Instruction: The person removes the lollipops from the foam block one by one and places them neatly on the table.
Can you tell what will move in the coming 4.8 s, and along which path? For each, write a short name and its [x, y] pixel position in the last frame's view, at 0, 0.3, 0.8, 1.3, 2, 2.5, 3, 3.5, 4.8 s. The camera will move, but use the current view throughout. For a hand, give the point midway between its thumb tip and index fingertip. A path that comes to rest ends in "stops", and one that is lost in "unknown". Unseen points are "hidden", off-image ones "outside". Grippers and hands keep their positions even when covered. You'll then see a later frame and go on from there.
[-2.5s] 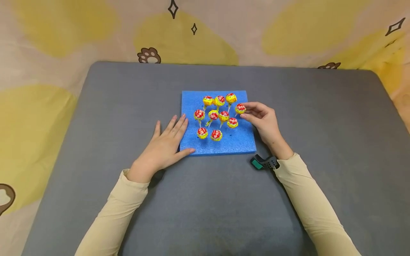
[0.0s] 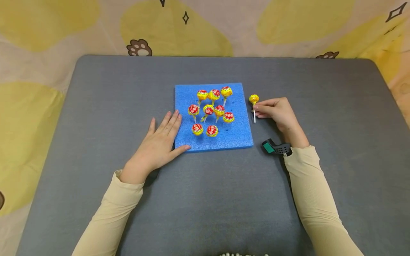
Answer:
right hand: [251, 107] [250, 107] [252, 109] [252, 106] [255, 105] [251, 97] [232, 91] [227, 91] [225, 94]

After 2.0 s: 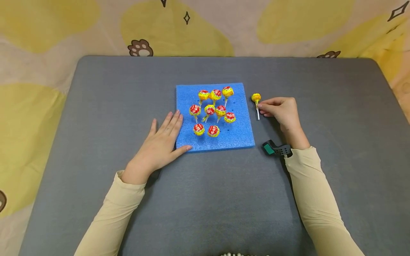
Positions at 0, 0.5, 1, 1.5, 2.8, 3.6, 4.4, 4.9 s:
yellow and red wrapped lollipop: [227, 93] [227, 93] [227, 93] [227, 93] [229, 93] [230, 93] [238, 89] [242, 88]
right hand: [256, 104] [252, 97] [234, 91] [228, 91] [226, 94] [229, 93] [237, 89] [243, 89]

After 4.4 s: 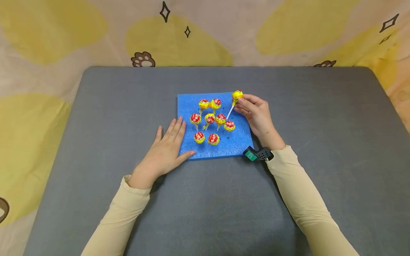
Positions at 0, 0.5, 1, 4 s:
yellow and red wrapped lollipop: [237, 97] [241, 97] [264, 98] [262, 107]
right hand: [236, 98] [242, 98] [263, 97] [263, 108]

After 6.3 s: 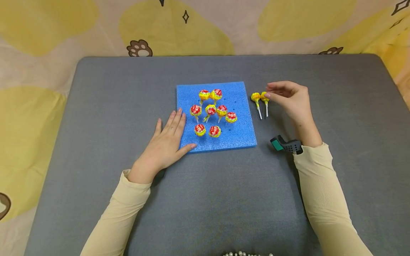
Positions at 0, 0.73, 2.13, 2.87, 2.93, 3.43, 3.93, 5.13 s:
yellow and red wrapped lollipop: [231, 118] [231, 118] [233, 116] [238, 109] [239, 109] [256, 97] [283, 85] [281, 94]
right hand: [264, 90] [236, 110] [232, 116] [237, 110] [238, 109] [255, 97] [280, 86] [280, 91]

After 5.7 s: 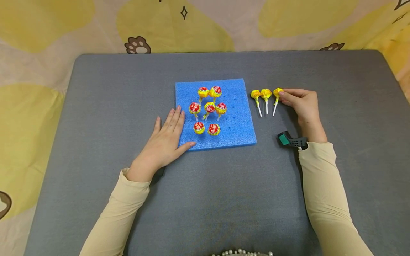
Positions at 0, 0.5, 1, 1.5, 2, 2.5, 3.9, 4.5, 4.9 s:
yellow and red wrapped lollipop: [221, 110] [221, 110] [221, 110] [221, 110] [221, 110] [221, 110] [221, 110] [224, 108] [230, 104]
right hand: [276, 91] [275, 92] [277, 93] [282, 88] [274, 84] [256, 91] [219, 110] [223, 108] [231, 103]

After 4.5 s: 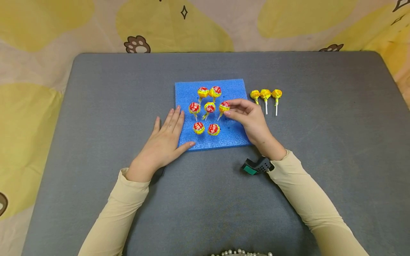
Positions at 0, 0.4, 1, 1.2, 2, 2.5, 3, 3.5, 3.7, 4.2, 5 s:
yellow and red wrapped lollipop: [224, 108] [229, 104] [232, 103] [232, 102] [242, 96] [265, 86] [276, 82] [289, 79] [298, 77] [300, 84] [289, 95]
right hand: [223, 108] [230, 103] [233, 100] [233, 100] [244, 93] [266, 84] [278, 81] [291, 77] [300, 76] [302, 82] [290, 91]

